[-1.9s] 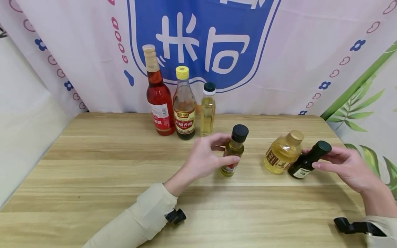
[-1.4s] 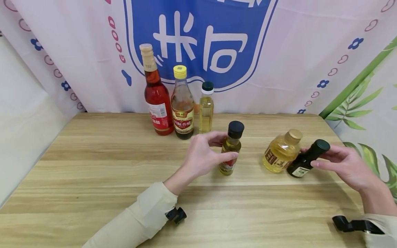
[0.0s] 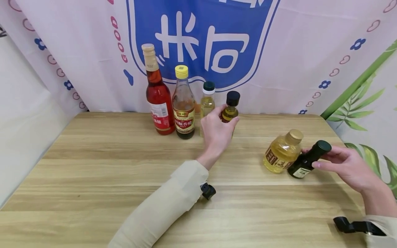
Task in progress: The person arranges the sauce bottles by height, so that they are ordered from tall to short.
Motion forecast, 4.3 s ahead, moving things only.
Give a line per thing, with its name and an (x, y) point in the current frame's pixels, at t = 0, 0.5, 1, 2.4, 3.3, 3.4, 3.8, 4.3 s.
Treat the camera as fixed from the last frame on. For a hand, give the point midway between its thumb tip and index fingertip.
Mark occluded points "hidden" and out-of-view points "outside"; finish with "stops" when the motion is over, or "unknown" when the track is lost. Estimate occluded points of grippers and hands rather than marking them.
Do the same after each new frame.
left hand: (228, 110) (230, 109) (227, 107) (223, 109) (264, 128) (268, 131) (280, 140) (284, 146)

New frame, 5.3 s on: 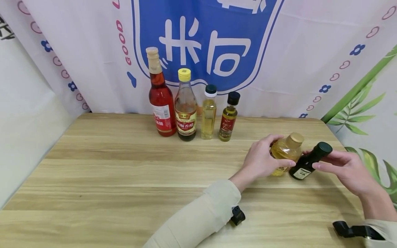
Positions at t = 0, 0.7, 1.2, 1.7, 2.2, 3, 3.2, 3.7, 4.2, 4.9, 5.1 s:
squat yellow oil bottle with gold cap: (285, 155) (285, 155) (284, 153) (273, 134) (259, 121) (254, 120) stops
left hand: (284, 149) (284, 149) (284, 145) (272, 126) (257, 115) (250, 114) stops

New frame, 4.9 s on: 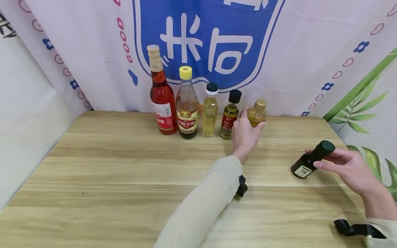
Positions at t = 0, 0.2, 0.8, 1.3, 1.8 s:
small dark green bottle: (311, 160) (312, 160) (310, 158) (307, 144) (292, 130)
right hand: (306, 157) (306, 156) (306, 155) (302, 140) (287, 126)

